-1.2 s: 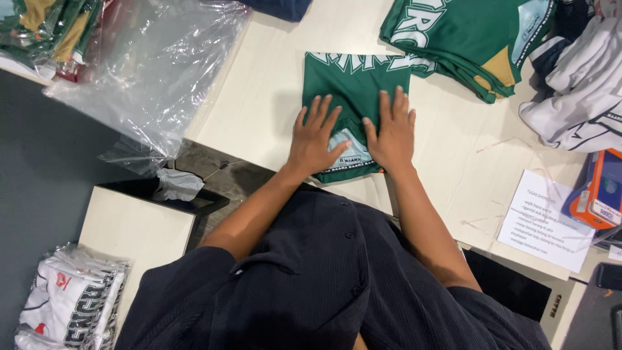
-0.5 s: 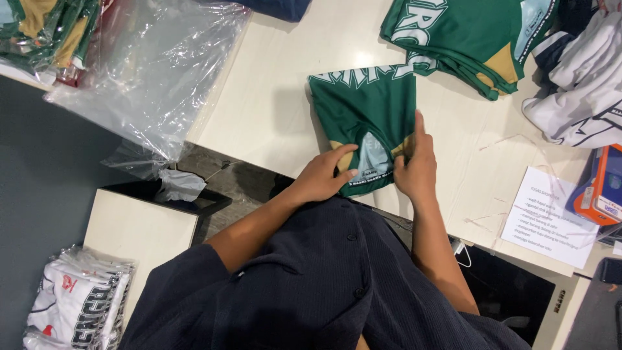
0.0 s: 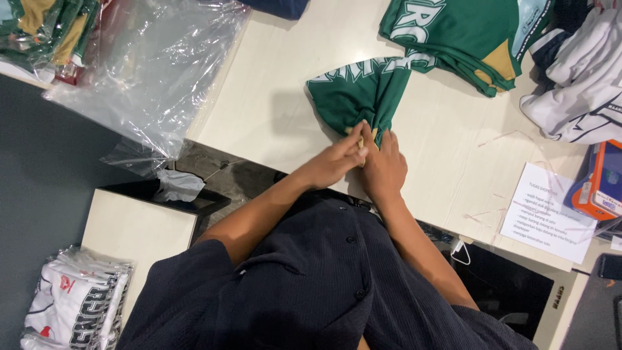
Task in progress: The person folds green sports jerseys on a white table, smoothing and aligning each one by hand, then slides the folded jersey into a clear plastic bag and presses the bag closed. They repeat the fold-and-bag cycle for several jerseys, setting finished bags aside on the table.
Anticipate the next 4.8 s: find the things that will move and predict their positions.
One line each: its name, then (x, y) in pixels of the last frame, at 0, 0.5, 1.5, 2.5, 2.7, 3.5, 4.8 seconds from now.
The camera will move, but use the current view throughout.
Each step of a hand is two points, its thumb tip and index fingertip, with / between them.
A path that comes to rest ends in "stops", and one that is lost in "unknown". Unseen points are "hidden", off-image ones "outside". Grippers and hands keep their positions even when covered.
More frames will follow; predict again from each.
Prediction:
folded green sports jersey: (362, 102) (363, 99) (377, 109) stops
clear plastic bag: (160, 80) (159, 81) (162, 60) (172, 60) (165, 60) (148, 55) (328, 118)
left hand: (363, 152)/(360, 123) (176, 89)/(143, 68) (180, 89)/(183, 87) (189, 107)/(175, 87) (174, 116)/(162, 95) (145, 107)/(126, 87) (345, 173)/(341, 170)
right hand: (362, 157)/(364, 122) (366, 153)/(366, 125) (184, 86)/(170, 65) (203, 90)/(202, 87) (200, 84)/(201, 82) (180, 72)/(172, 64) (358, 157)/(355, 145)

